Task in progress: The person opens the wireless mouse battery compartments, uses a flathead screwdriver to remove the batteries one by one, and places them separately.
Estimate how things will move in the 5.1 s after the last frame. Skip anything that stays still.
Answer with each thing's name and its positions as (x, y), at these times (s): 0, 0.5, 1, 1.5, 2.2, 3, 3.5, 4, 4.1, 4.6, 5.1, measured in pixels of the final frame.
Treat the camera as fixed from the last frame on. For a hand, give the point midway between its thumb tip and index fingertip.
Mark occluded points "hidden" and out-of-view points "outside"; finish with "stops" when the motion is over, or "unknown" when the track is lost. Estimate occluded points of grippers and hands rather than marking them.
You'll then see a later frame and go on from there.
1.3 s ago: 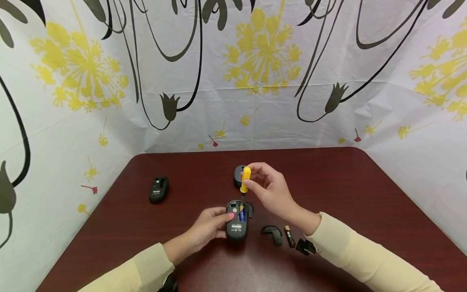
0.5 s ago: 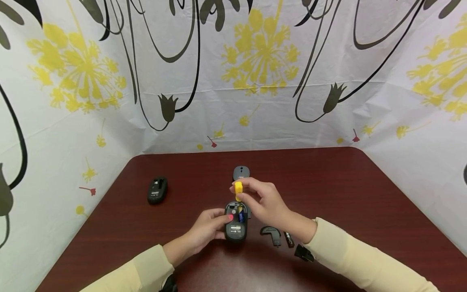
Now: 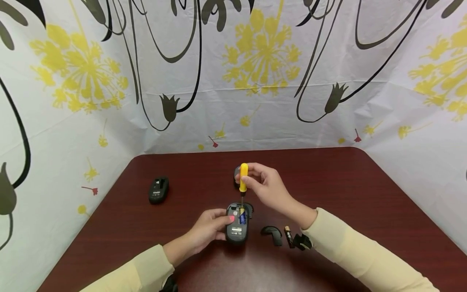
yellow-handled flathead screwdriver: (243, 185) (246, 184) (246, 186) (246, 189) (247, 191) (247, 194) (248, 191) (249, 183) (249, 182) (250, 184) (251, 187)
right hand: (243, 175) (248, 168) (248, 173) (248, 176) (249, 180) (249, 185) (251, 180) (252, 168) (252, 167) (255, 171) (256, 176)

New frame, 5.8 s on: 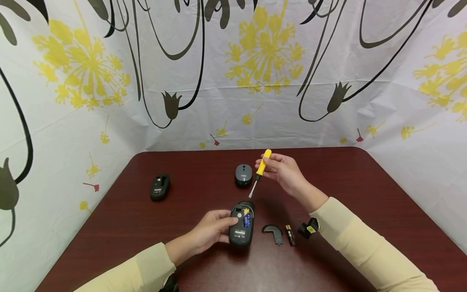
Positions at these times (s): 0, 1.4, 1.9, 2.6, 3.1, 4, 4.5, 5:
yellow-handled flathead screwdriver: (260, 171) (305, 176) (304, 184) stops
right hand: (266, 157) (309, 162) (308, 171) (306, 175) (306, 176) (307, 176) (305, 171) (293, 174)

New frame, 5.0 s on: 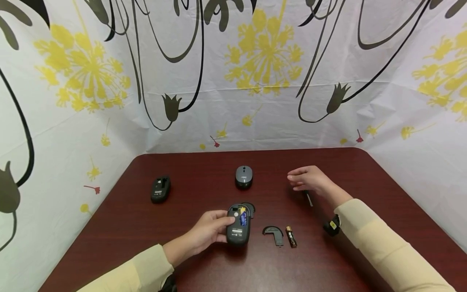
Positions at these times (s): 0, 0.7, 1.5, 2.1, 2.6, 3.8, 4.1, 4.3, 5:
blue and yellow battery: (243, 217) (243, 216) (244, 220) (245, 222) (245, 220) (256, 187) (258, 186) (260, 189) (261, 202)
right hand: (293, 175) (267, 192) (249, 214) (249, 216) (249, 215) (258, 181) (262, 180) (264, 182) (265, 194)

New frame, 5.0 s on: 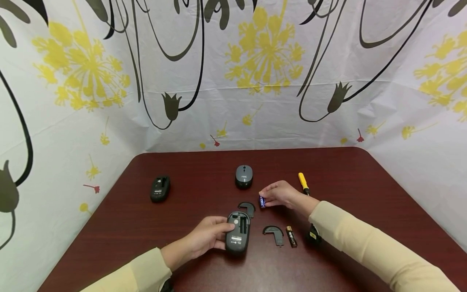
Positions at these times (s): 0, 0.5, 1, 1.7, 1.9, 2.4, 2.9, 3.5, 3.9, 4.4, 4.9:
left hand: (240, 226) (241, 230) (242, 234) (243, 233) (243, 234) (240, 233) (239, 232) (238, 233) (236, 227) (235, 193) (239, 180)
right hand: (265, 194) (264, 197) (262, 198) (263, 199) (263, 199) (263, 199) (264, 199) (265, 198) (266, 193) (264, 178) (259, 177)

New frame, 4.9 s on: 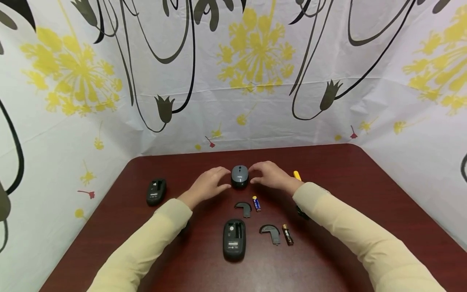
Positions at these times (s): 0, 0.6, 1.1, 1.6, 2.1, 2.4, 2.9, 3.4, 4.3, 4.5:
gray and black wireless mouse: (240, 176) (240, 176) (239, 176) (239, 176) (238, 174) (238, 171) (238, 169) (237, 174) (236, 187) (236, 188)
curved black battery cover: hidden hidden hidden hidden hidden hidden (241, 163) (240, 165) (240, 174) (239, 176)
left hand: (234, 180) (237, 178) (239, 178) (239, 177) (239, 174) (240, 170) (240, 165) (235, 166) (238, 184) (238, 186)
right hand: (253, 177) (249, 180) (248, 181) (248, 179) (248, 175) (250, 171) (248, 164) (247, 163) (249, 172) (248, 174)

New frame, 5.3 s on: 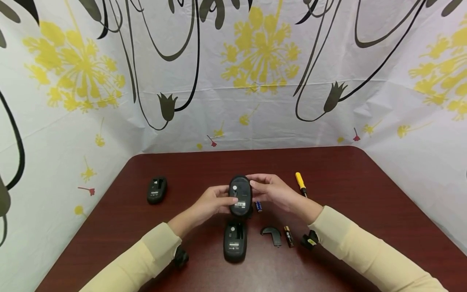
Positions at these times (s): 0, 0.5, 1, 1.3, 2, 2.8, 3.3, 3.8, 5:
gray and black wireless mouse: (240, 195) (242, 199) (242, 202) (243, 203) (243, 203) (242, 204) (242, 205) (241, 206) hidden
curved black battery cover: (244, 182) (246, 186) (246, 188) (246, 187) (247, 183) (249, 170) (253, 164) (252, 169) (247, 181)
left hand: (242, 194) (244, 197) (244, 200) (245, 201) stops
right hand: (252, 180) (245, 184) (243, 190) (245, 188) (246, 185) (254, 165) (259, 160) (259, 166) (255, 179)

